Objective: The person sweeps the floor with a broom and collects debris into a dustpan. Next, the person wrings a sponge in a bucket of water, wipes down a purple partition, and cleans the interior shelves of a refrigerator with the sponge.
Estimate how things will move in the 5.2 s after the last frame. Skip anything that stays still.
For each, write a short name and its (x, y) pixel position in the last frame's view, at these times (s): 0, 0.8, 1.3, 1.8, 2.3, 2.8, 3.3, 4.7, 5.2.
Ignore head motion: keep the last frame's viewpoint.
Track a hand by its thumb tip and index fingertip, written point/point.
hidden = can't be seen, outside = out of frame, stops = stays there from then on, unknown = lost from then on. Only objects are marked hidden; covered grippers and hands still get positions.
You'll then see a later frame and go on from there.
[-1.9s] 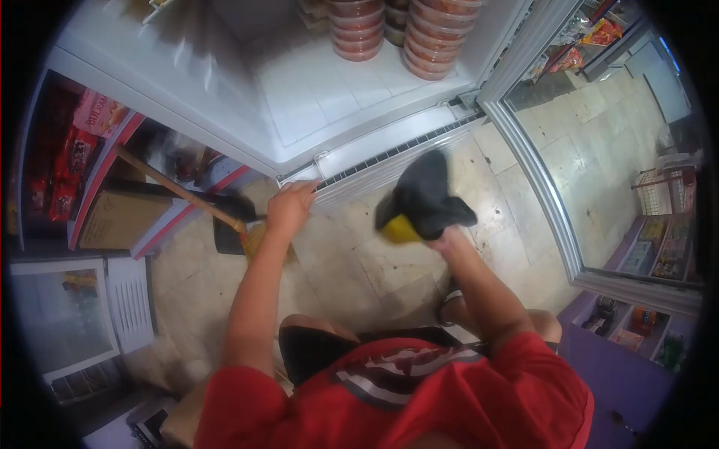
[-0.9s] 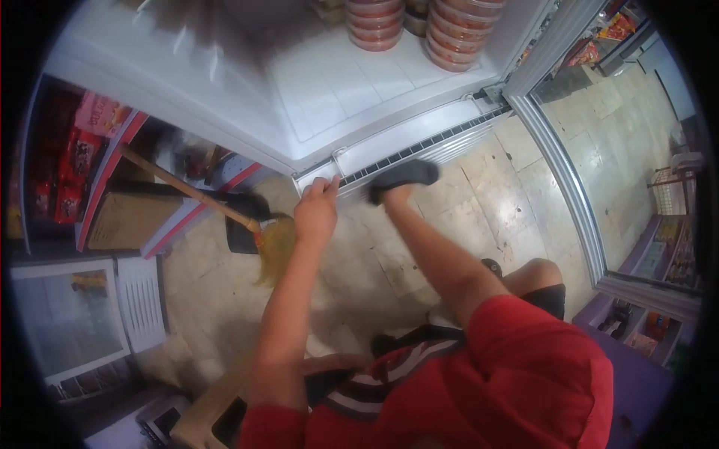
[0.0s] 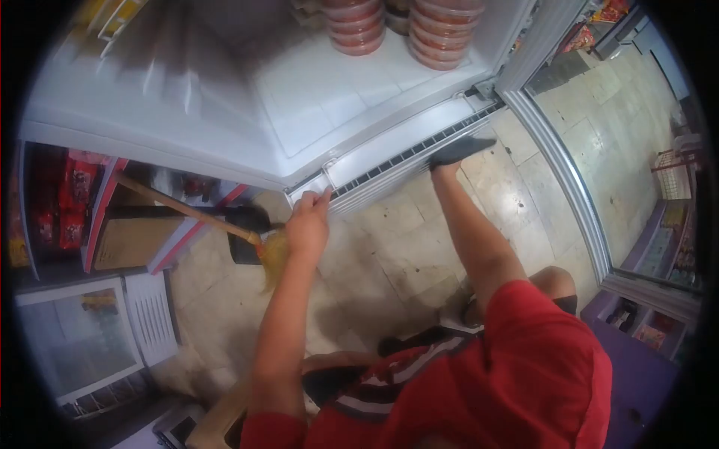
yellow and dark gray cleaning cloth: (458, 150) (473, 160) (377, 204) (469, 159) (366, 209) (439, 186) (349, 180) (497, 87) (322, 166)
left hand: (325, 208)/(331, 191) (327, 207)/(332, 190) (329, 208)/(334, 191) (328, 211)/(333, 192) (328, 208)/(334, 190) (326, 210)/(329, 193) (322, 211)/(321, 196) (322, 212)/(320, 198) (317, 214)/(317, 206)
right hand: (449, 138)/(447, 132) (465, 145)/(456, 149) (359, 195)/(364, 190) (481, 143)/(472, 143) (335, 199)/(341, 194) (433, 191)/(428, 158) (344, 210)/(346, 181) (482, 84)/(482, 75) (314, 202)/(307, 179)

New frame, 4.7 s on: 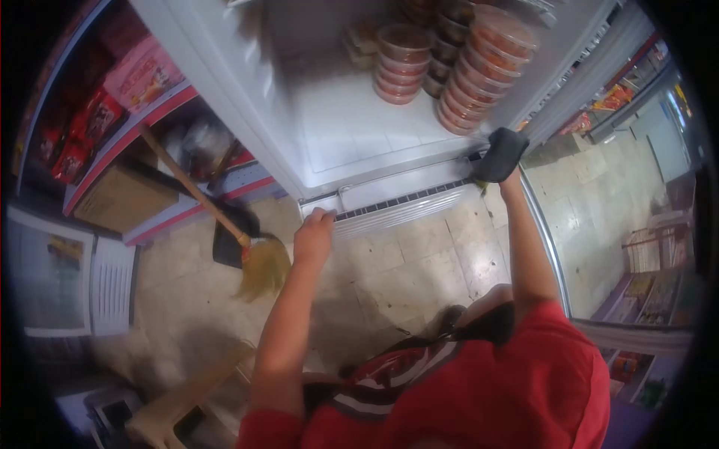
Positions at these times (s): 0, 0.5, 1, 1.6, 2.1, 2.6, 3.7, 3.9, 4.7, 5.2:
yellow and dark gray cleaning cloth: (499, 156) (350, 185) (406, 126) (317, 92) (371, 192) (321, 191) (326, 219) (322, 217) (365, 149) (307, 105)
left hand: (332, 226)/(334, 214) (325, 228)/(325, 221) (333, 225)/(336, 213) (335, 226)/(339, 211) (348, 250)/(340, 231) (342, 298)/(334, 282) (328, 282)/(315, 265) (322, 276)/(309, 259) (342, 158)/(333, 138) (363, 159)/(333, 136)
right hand: (488, 152)/(489, 145) (335, 213)/(335, 193) (403, 140)/(407, 119) (315, 105)/(317, 91) (390, 165)/(376, 159) (326, 194)/(316, 173) (316, 234)/(294, 219) (331, 231)/(318, 209) (363, 159)/(359, 138) (301, 114)/(304, 100)

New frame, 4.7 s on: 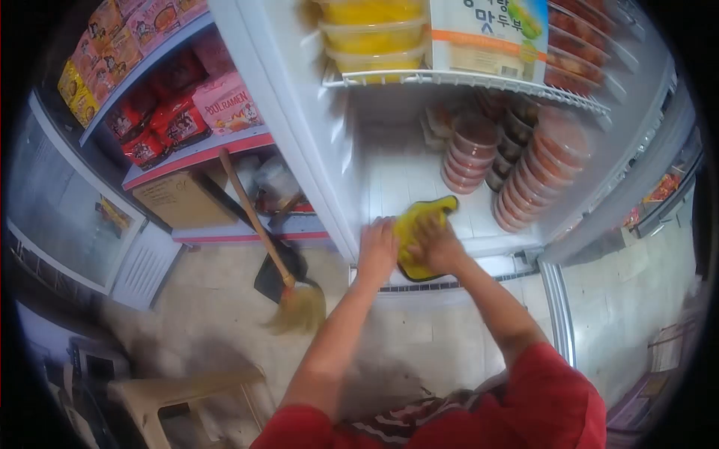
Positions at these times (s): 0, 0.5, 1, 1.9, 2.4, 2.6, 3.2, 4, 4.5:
yellow and dark gray cleaning cloth: (421, 233) (377, 176) hidden hidden (348, 189) (408, 235) (344, 191) (348, 216) hidden
left hand: (399, 238)/(395, 218) (418, 242)/(396, 215) (415, 238)/(393, 214) (410, 240)/(390, 217) (414, 242)/(396, 218) stops
right hand: (417, 243)/(418, 222) (371, 184)/(376, 171) (364, 100)/(367, 93) (354, 97)/(355, 87) (329, 196)/(330, 179) (407, 216)/(395, 200) (316, 207)/(320, 190) (346, 261)/(348, 233) unknown

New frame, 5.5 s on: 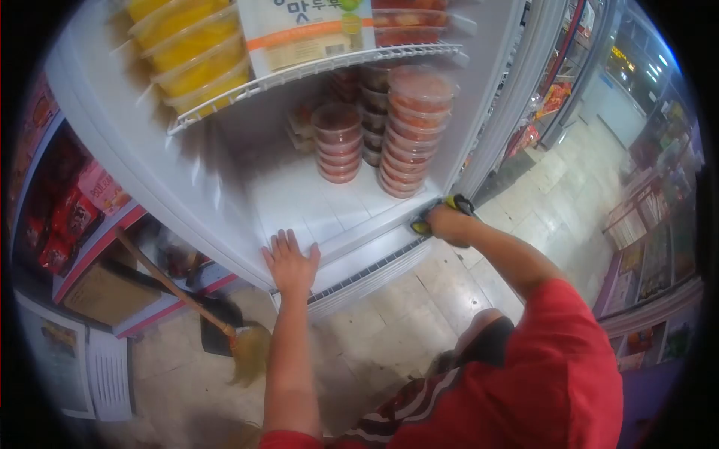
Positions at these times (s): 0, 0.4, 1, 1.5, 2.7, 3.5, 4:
yellow and dark gray cleaning cloth: (447, 213) (607, 48) (508, 126) (470, 224) (427, 229) (338, 304) (420, 388)
glass refrigerator door: (584, 174) (584, 174) (584, 174) (572, 198) (556, 181) stops
right hand: (439, 226)/(439, 228) (537, 36)/(532, 8) (515, 130)/(508, 117) (459, 231)/(451, 213) (433, 250)/(424, 232) (317, 317)/(319, 319) (408, 374)/(400, 360)

